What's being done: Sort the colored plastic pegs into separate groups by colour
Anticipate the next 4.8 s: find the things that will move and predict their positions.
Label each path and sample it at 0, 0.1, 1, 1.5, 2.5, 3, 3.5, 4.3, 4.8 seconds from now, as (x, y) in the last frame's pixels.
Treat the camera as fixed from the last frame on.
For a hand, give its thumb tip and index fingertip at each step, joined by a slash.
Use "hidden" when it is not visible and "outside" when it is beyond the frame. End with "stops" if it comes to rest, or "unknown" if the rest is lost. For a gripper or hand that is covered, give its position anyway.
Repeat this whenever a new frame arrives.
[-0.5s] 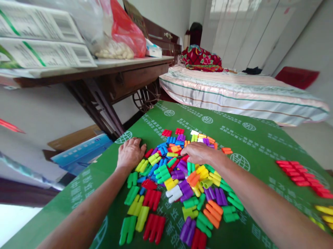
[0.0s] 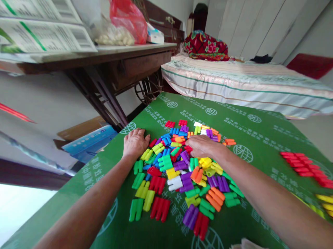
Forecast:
red plastic peg piece: (189, 149) (191, 149) (210, 160) (212, 164) (226, 168) stops
red plastic peg piece: (176, 151) (176, 151) (176, 151) (176, 151) (176, 151) (174, 154) (195, 148) (304, 173) (306, 178)
right hand: (193, 153)/(191, 151) (194, 152)/(193, 150) (210, 168)/(206, 160) (213, 172)/(210, 165) (226, 175)/(220, 166) (176, 157)/(167, 149) (191, 150)/(185, 150) (306, 174)/(302, 171) (307, 178)/(300, 175)

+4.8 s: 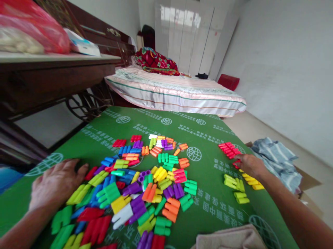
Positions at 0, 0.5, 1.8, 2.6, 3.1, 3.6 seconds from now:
red plastic peg piece: (180, 176) (180, 176) (230, 142) hidden hidden hidden

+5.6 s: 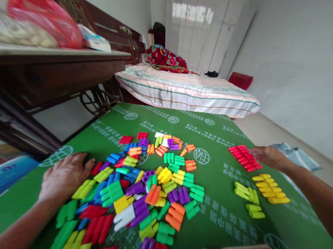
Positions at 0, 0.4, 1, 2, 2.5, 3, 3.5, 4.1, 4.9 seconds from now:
red plastic peg piece: (121, 163) (121, 163) (121, 163) (182, 160) (223, 163) (252, 165) hidden hidden hidden
white plastic peg piece: (125, 217) (125, 217) (125, 217) (125, 217) (125, 217) (125, 217) (125, 217) (125, 217) (139, 248)
left hand: (95, 158)/(88, 155) (93, 163)/(89, 159) (93, 166)/(90, 161) (94, 158)/(87, 155) unknown

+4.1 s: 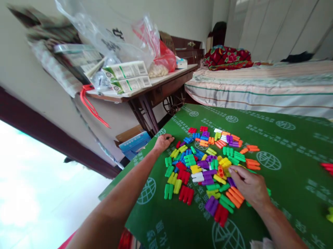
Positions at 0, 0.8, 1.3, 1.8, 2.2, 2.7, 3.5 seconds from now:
single red plastic peg: hidden hidden hidden hidden (199, 157) (202, 159) (227, 165)
white plastic peg piece: (198, 177) (206, 192) (212, 199) (214, 192) stops
left hand: (174, 139)/(173, 139) (208, 197)/(203, 177) (209, 194)/(208, 179) (195, 162)/(195, 160) (194, 159)/(195, 159) (197, 161)/(200, 161) (230, 167)/(223, 163)
right hand: (231, 171)/(227, 170) (230, 170)/(227, 169) (231, 171)/(227, 169) (231, 170)/(226, 169) (231, 170)/(226, 169) (231, 169)/(226, 168) (232, 168)/(227, 160)

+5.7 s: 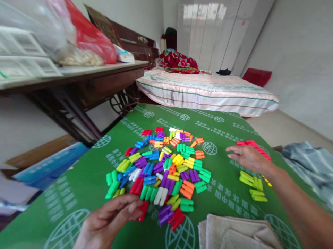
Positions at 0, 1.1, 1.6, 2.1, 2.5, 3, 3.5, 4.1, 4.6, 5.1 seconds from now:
single red plastic peg: (129, 151) (129, 151) (129, 151) (129, 151) (129, 151) (129, 151) (129, 151) (129, 151) (131, 154) (139, 149)
left hand: (138, 207)/(139, 201) (140, 239)/(145, 230) (142, 244)/(149, 241) (143, 241)/(148, 237) (141, 243)/(148, 238) (141, 246)/(147, 242) outside (135, 226)/(142, 218) (131, 159)/(130, 157) (144, 155)/(143, 150)
right hand: (227, 157)/(223, 153) (170, 192)/(164, 188) (175, 181)/(171, 174) (176, 175)/(174, 173) (153, 209)/(147, 197) (164, 190)/(162, 183) (178, 172)/(175, 169) (182, 169)/(181, 167) stops

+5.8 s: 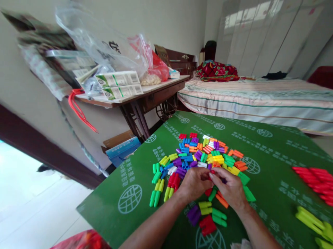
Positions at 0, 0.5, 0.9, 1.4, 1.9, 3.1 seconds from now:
single red plastic peg: (211, 174) (223, 168) (228, 165) (224, 165) (246, 160) hidden
left hand: (216, 185)/(217, 181) (181, 152)/(180, 151) (162, 148)/(160, 148) (175, 144)/(174, 145) (178, 141)/(177, 142) (177, 140)/(176, 141)
right hand: (211, 175)/(209, 173) (225, 164)/(224, 163) (229, 162)/(229, 161) (225, 162)/(224, 161) (252, 156)/(251, 157) (237, 175)/(237, 168)

